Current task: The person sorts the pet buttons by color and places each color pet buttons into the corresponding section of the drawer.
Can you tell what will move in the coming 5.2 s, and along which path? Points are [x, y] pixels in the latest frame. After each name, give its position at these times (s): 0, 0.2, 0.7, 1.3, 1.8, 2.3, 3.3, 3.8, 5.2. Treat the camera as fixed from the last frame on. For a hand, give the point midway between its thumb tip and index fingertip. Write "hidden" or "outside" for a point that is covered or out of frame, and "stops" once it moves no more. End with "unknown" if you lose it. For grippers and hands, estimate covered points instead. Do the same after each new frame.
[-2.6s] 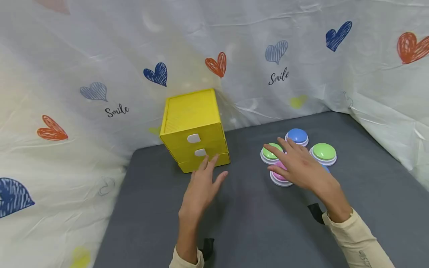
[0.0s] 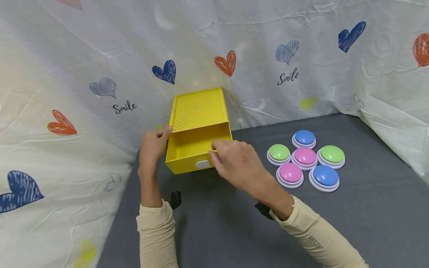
green pet button: [279, 154] [278, 155] [277, 155] [276, 153] [254, 124] [188, 138] [184, 153] stops
right hand: [203, 151] [237, 128] [257, 152] [257, 153] [238, 124] [175, 138] [172, 151] [236, 131] [314, 154]

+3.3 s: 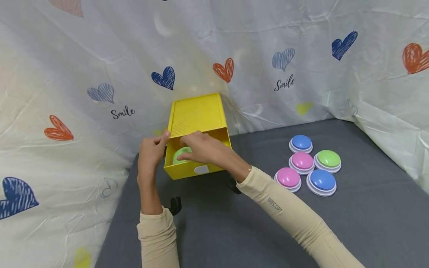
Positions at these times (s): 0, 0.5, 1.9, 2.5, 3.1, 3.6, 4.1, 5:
green pet button: [328, 161] [328, 161] [331, 159] [318, 140] [240, 133] [214, 147] [213, 150] [220, 143]
right hand: [171, 155] [235, 136] [311, 158] [297, 138] [221, 132] [197, 149] [199, 149] [193, 158]

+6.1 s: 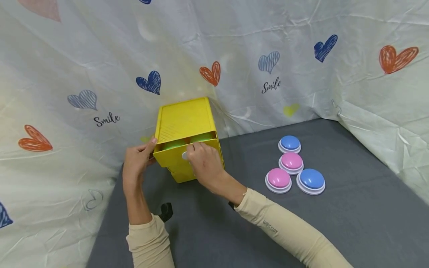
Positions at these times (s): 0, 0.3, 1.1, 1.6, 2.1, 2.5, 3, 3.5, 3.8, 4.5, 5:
middle yellow drawer: [190, 167] [190, 167] [190, 167] [192, 161] [194, 163] [194, 168] [195, 175] stops
right hand: [181, 153] [182, 147] [182, 146] [187, 159] [189, 166] [192, 173] [191, 182] [194, 185] [234, 141] [271, 143] [271, 140]

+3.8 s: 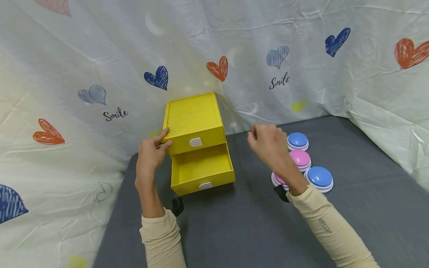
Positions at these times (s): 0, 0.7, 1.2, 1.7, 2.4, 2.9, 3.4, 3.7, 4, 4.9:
blue pet button: [297, 141] [296, 141] [296, 139] [285, 130] [211, 157] [191, 172] stops
right hand: [240, 137] [278, 140] [278, 137] [268, 130] [196, 155] [176, 169] [175, 172] [176, 168] [183, 166] [287, 169]

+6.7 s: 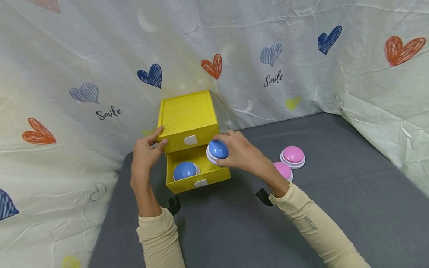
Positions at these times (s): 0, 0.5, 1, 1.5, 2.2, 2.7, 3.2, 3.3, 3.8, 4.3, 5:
middle yellow drawer: [198, 169] [198, 169] [198, 169] [198, 169] [197, 169] [196, 168] [195, 161] [195, 159] [195, 156] stops
blue pet button: [218, 151] [209, 158] [207, 164] [210, 165] [209, 158] [209, 158] [209, 158] hidden hidden hidden hidden
left hand: [154, 132] [154, 133] [153, 133] [154, 133] [154, 133] [154, 133] [157, 138] stops
right hand: [202, 151] [194, 160] [194, 164] [197, 165] [190, 177] [193, 179] [190, 162] [189, 160] [190, 154] [194, 164] [195, 175]

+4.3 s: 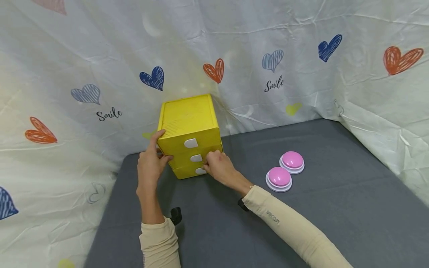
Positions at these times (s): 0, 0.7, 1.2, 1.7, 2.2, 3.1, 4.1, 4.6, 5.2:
bottom yellow drawer: [199, 170] [199, 176] [201, 187] stops
pink pet button: [279, 178] [279, 178] [279, 178] [279, 178] [278, 179] [230, 171] [187, 190] [189, 191] [191, 190]
right hand: [194, 167] [194, 178] [197, 201] [220, 176] [259, 176] [216, 170] [174, 189] [173, 187] [229, 158]

